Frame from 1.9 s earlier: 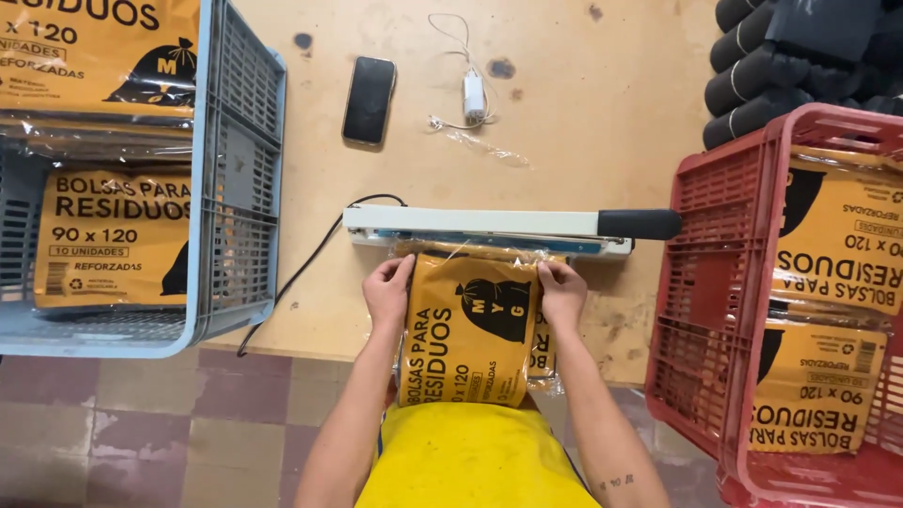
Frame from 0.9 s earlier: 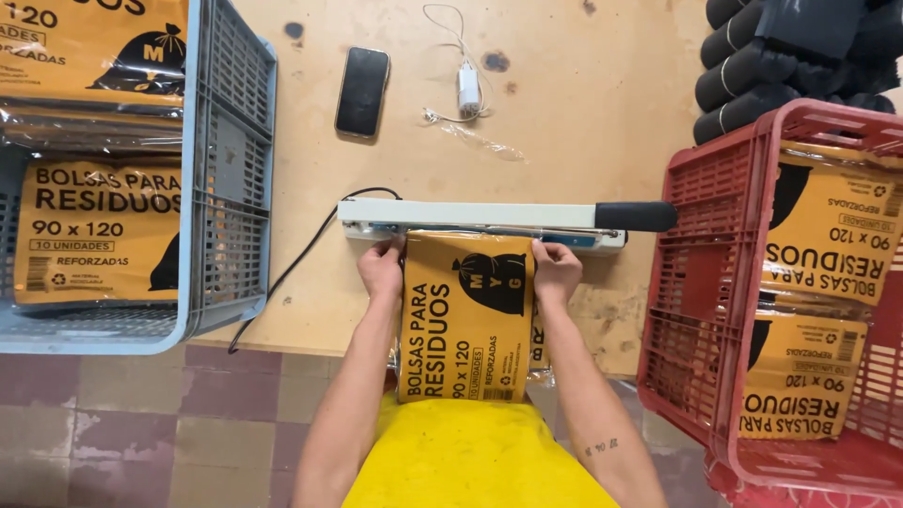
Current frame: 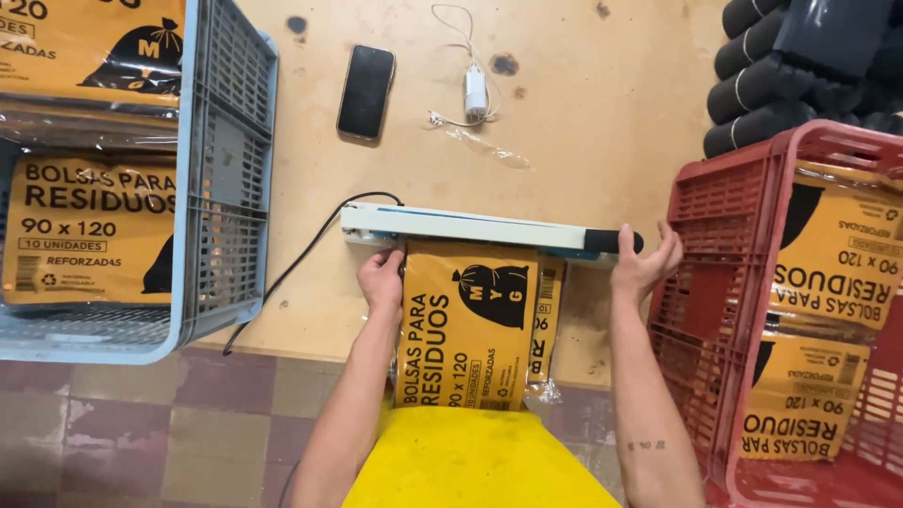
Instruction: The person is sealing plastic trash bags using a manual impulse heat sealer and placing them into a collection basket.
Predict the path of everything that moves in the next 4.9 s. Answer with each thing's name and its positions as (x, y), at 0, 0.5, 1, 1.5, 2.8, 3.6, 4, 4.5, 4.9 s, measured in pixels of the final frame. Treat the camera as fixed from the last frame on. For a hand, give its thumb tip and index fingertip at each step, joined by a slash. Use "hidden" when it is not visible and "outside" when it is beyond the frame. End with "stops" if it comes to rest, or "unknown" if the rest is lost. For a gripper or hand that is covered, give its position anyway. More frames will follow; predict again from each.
yellow trash bag package: (463, 327) (466, 327) (464, 328) (465, 331) (243, 463) (8, 237) (93, 235) (61, 246) (61, 246)
left hand: (407, 252)/(404, 253) (405, 253)/(400, 253) (404, 252)/(399, 252) (408, 253)/(404, 251) (136, 474)/(131, 464) outside (18, 218)/outside (64, 211)/(10, 183) (571, 422)/(571, 438)
right hand: (624, 226)/(660, 223) (618, 229)/(651, 225) (620, 225)/(647, 225) (645, 223)/(681, 224) (341, 413)/(335, 406) (101, 183)/(138, 161) (180, 210)/(184, 201) (410, 319)/(412, 316) (792, 333)/(795, 329)

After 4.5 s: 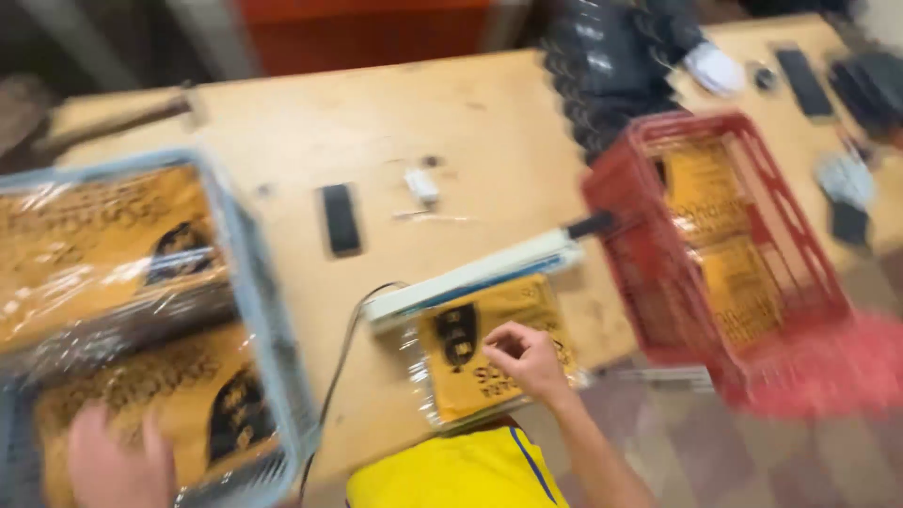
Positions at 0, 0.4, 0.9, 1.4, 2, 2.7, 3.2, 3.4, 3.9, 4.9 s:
yellow trash bag package: (698, 190) (698, 190) (686, 180) (778, 187) (638, 387) (622, 477) (604, 391) (618, 384) (627, 379) (641, 374)
left hand: (153, 410)/(100, 404) (646, 316)/(651, 327) unknown
right hand: (485, 349)/(485, 347) (710, 245)/(710, 242) (694, 202)/(668, 225) (791, 182)/(789, 184) (648, 386)/(622, 372) (644, 415)/(614, 396) (618, 344)/(602, 339) (638, 330)/(626, 325) (632, 310)/(631, 287) (641, 319)/(635, 313)

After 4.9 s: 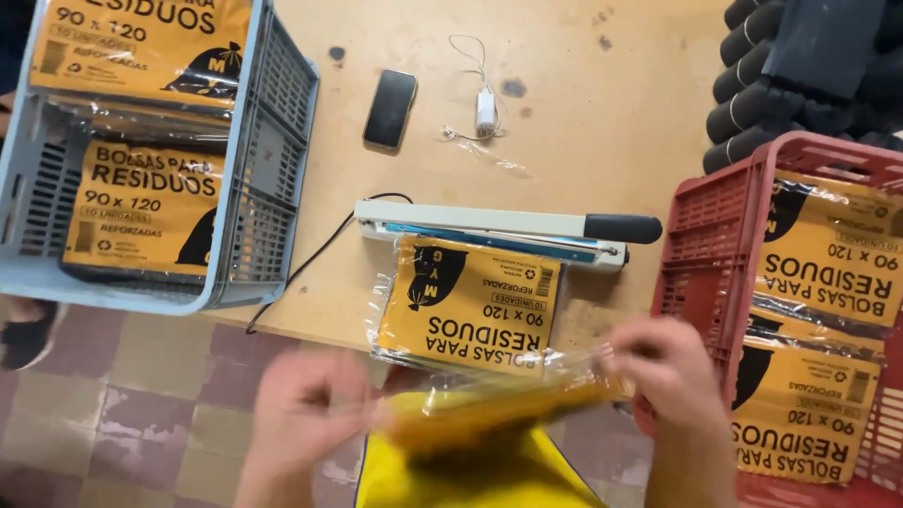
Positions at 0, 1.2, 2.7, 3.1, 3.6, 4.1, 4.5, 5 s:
yellow trash bag package: (494, 409) (467, 321) (463, 327) (467, 327) (467, 323) (463, 330) (466, 329) (464, 378)
white impulse heat sealer with black handle: (497, 230) (497, 230) (492, 245) (487, 248) (485, 246) (482, 239) (498, 232) (508, 226)
left hand: (392, 410)/(367, 411) (424, 239)/(422, 243) (417, 251)/(416, 255) (418, 253)/(415, 257) (421, 249)/(418, 253) (423, 248)/(418, 251) (424, 253)/(422, 254) (422, 347)/(422, 345)
right hand: (595, 363)/(590, 352) (545, 266)/(546, 268) (608, 227)/(616, 212) (599, 229)/(606, 218) (594, 224)/(603, 219) (590, 220)/(598, 219) (613, 202)/(630, 185) (496, 353)/(489, 301)

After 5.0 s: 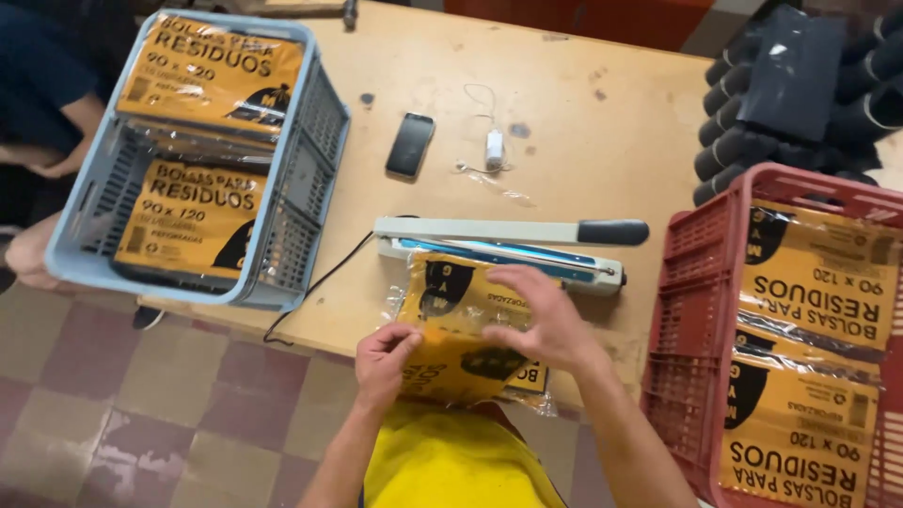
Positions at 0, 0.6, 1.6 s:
yellow trash bag package: (459, 360) (337, 344) (182, 210)
left hand: (421, 335)/(421, 333) (295, 333)/(297, 302) (137, 198)/(128, 169)
right hand: (487, 331)/(482, 285) (418, 344)/(416, 317) (208, 202)/(212, 184)

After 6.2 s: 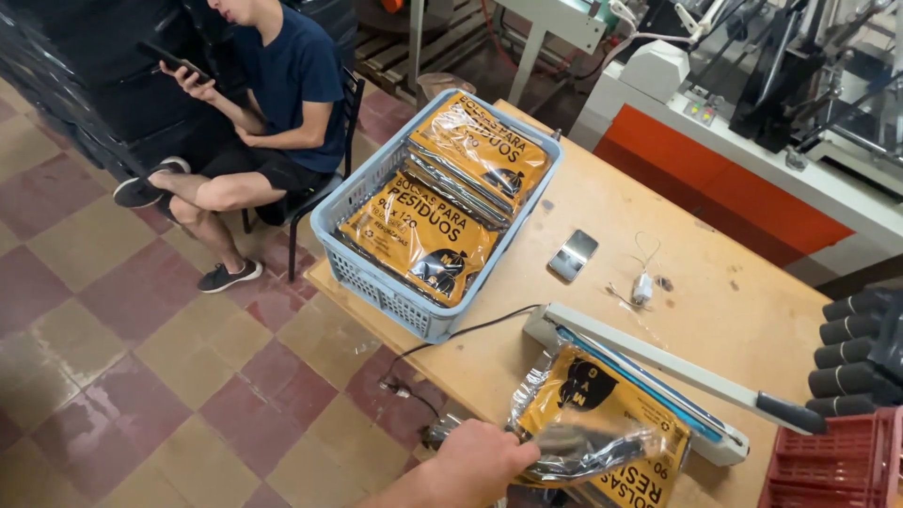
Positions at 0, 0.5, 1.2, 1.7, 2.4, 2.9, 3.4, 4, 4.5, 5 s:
yellow trash bag package: (564, 454) (540, 491) (637, 493) (660, 491) (695, 481) (630, 450) (593, 442) (593, 450) stops
left hand: (503, 467)/(518, 462) (550, 493)/(539, 466) (585, 441)/(591, 432) (625, 431)/(626, 425) (641, 434)/(650, 430) (593, 386)/(593, 379) (580, 366)/(566, 363) (581, 363)/(571, 367) (572, 361)/(565, 363) (574, 358)/(566, 357)

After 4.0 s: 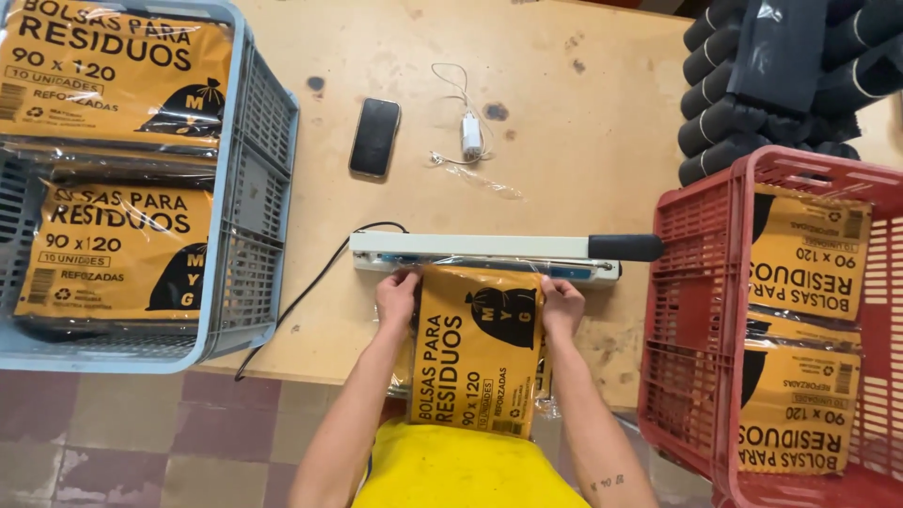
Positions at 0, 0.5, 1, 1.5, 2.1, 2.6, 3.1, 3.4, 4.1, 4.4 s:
right hand: (544, 279)/(541, 285) (545, 277)/(541, 285) (543, 272)/(540, 281) (666, 273)/(645, 273) (588, 232)/(604, 227) (585, 234)/(594, 233) (584, 230)/(592, 232) (583, 231)/(590, 232) (590, 228)/(597, 230) (626, 222)/(636, 213)

